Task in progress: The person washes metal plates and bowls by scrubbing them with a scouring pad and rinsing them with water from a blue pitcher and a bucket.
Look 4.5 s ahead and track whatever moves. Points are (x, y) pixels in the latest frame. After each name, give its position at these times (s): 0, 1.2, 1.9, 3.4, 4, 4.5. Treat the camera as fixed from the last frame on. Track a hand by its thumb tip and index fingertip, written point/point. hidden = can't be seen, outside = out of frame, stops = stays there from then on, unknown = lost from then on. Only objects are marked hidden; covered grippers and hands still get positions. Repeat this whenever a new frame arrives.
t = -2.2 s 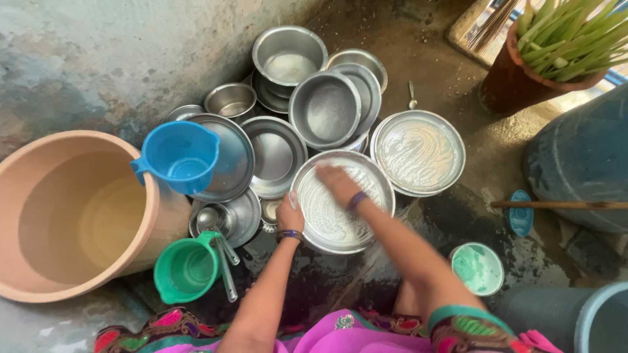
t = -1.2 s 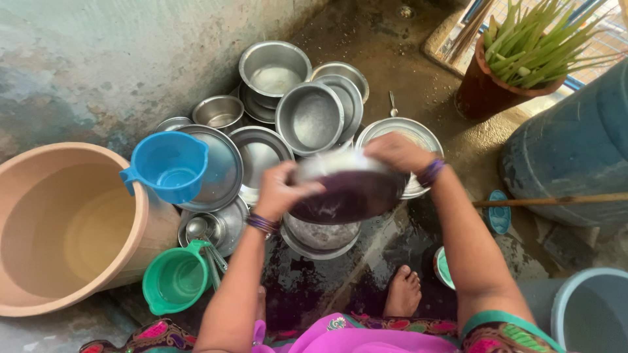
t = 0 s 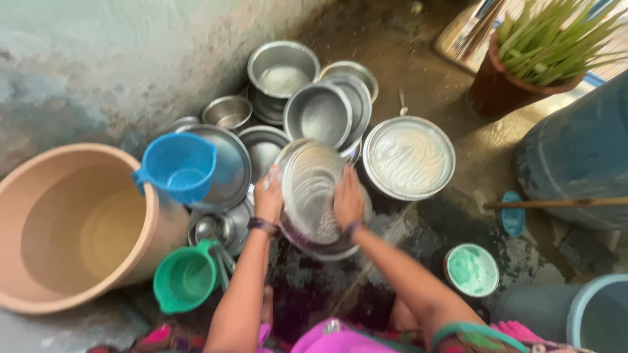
large steel plate with raised rim: (319, 194) (342, 201) (360, 183) (356, 186) (311, 162) (316, 173)
left hand: (275, 169)/(284, 182) (339, 217)/(333, 200) (337, 224)/(330, 216) (336, 222)/(330, 215) (271, 163)/(283, 166) (283, 166)/(298, 181)
right hand: (336, 180)/(343, 161) (354, 155)/(344, 155) (386, 120)/(373, 123) (374, 129)/(364, 128) (369, 151)/(354, 144) (341, 174)/(343, 159)

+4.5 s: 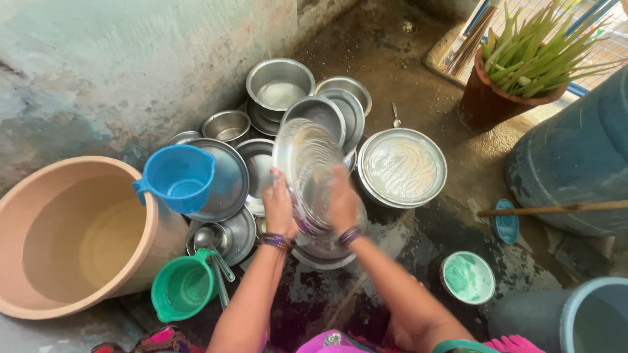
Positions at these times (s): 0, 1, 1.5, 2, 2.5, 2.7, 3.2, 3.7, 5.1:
large steel plate with raised rim: (309, 177) (352, 184) (345, 200) (339, 186) (344, 166) (340, 205) (352, 185) (350, 183) (337, 206)
left hand: (277, 171)/(292, 185) (335, 218)/(329, 213) (337, 223)/(330, 212) (340, 217)/(331, 207) (321, 207)/(316, 206) (337, 217)/(331, 207) (335, 213)/(323, 214) (332, 219)/(324, 216) (310, 216)/(293, 198)
right hand: (334, 178)/(336, 163) (374, 133)/(365, 128) (368, 152)/(353, 139) (332, 178)/(317, 169) (374, 161)/(361, 155) (343, 168)/(325, 151) (390, 157)/(377, 151) (368, 131)/(358, 125) (325, 213)/(323, 193)

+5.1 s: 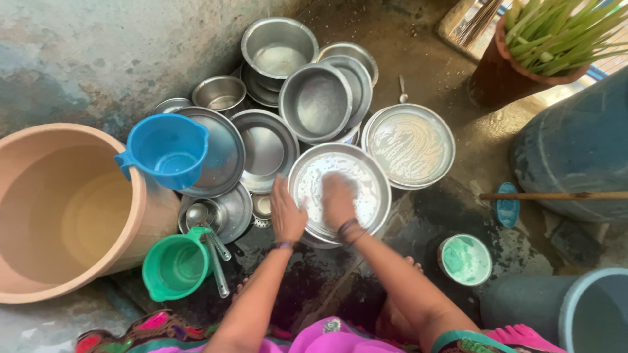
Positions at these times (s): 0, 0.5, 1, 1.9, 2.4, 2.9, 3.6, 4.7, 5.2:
large steel plate with raised rim: (339, 192) (341, 196) (337, 197) (344, 175) (356, 187) (328, 144) (348, 170) (412, 150) (412, 150)
grey scouring pad: hidden hidden hidden (380, 129) (352, 145) (363, 179) (394, 146) (394, 183) (354, 180)
left hand: (312, 202)/(294, 183) (293, 190)/(287, 184) (291, 189)/(286, 185) (307, 172)/(306, 163) (313, 174)/(316, 163) (285, 164)/(285, 162) (301, 160)/(300, 154) (263, 183)/(267, 185) (268, 176)/(274, 189)
right hand: (327, 198)/(325, 178) (315, 186)/(306, 175) (341, 212)/(329, 187) (373, 133)/(376, 124) (363, 149)/(356, 143) (368, 164)/(380, 163) (384, 142)/(389, 139) (404, 173)/(397, 175) (356, 172)/(359, 169)

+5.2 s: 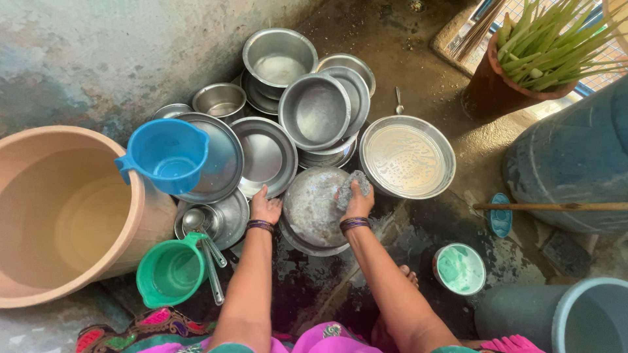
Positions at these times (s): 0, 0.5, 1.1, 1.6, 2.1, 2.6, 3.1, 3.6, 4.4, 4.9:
small wide-rimmed steel plate: (261, 157) (265, 146) (365, 219) (403, 255) (383, 227) (398, 259) (391, 223) (406, 244) (430, 225) (449, 252)
left hand: (265, 182)/(269, 195) (264, 171)/(263, 176) (313, 199)/(310, 169) (333, 245)/(339, 195) (347, 236)/(343, 190) (341, 242)/(356, 212) (342, 239)/(343, 198) (338, 233)/(347, 214) (345, 227)/(342, 182) (355, 237)/(365, 209)
right hand: (354, 181)/(357, 178) (362, 180)/(370, 174) (321, 179)/(313, 153) (343, 169)/(345, 168) (376, 140)/(373, 150) (331, 211)/(331, 211) (372, 143)/(371, 147) (332, 213)/(338, 210) (363, 147)/(368, 147) (351, 176)/(353, 170)

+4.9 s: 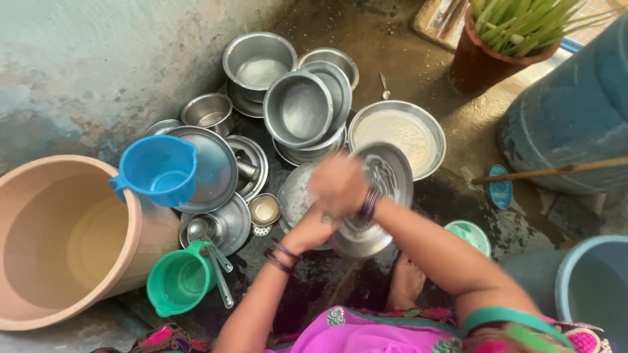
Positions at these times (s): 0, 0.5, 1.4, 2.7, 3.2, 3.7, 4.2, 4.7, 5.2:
small wide-rimmed steel plate: (371, 200) (363, 206) (364, 201) (364, 206) (359, 193) (322, 193) (324, 200) stops
left hand: (345, 219)/(352, 192) (340, 224)/(339, 178) (332, 220)/(332, 175) (338, 222)/(336, 183) (339, 218)/(334, 172) (295, 191)/(293, 184) (287, 191)/(287, 193) (285, 189)/(284, 191) (286, 193)/(283, 199)
right hand: (333, 162)/(334, 156) (373, 122)/(364, 124) (341, 171)/(321, 149) (347, 161)/(342, 151) (355, 148)/(356, 147) (362, 157)/(363, 153) (323, 206)/(321, 177) (338, 231)/(337, 193) (339, 253)/(321, 224)

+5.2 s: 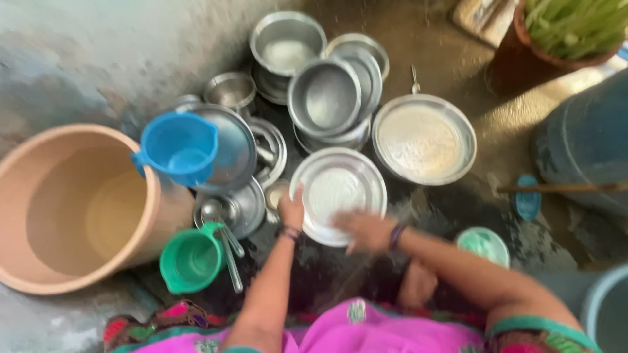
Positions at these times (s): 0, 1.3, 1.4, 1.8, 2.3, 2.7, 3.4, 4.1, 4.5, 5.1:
small wide-rimmed steel plate: (338, 196) (338, 194) (338, 194) (338, 195) (337, 193) (337, 192) (378, 207) (383, 204) (381, 196) (310, 174)
left hand: (301, 186)/(298, 191) (301, 184)/(299, 189) (300, 184)/(297, 186) (301, 183)/(298, 190) (299, 184)/(296, 187) (299, 182)/(296, 185) (354, 222)/(358, 193) (355, 221)/(363, 198) (354, 210)/(362, 192) (245, 144)/(268, 148)
right hand: (351, 251)/(334, 221) (321, 210)/(323, 176) (307, 229)/(305, 194) (325, 234)/(322, 195) (317, 216)/(311, 186) (318, 235)/(310, 203) (358, 159)/(358, 158) (348, 172)/(350, 171) (345, 171)/(349, 169) (344, 200)/(345, 197)

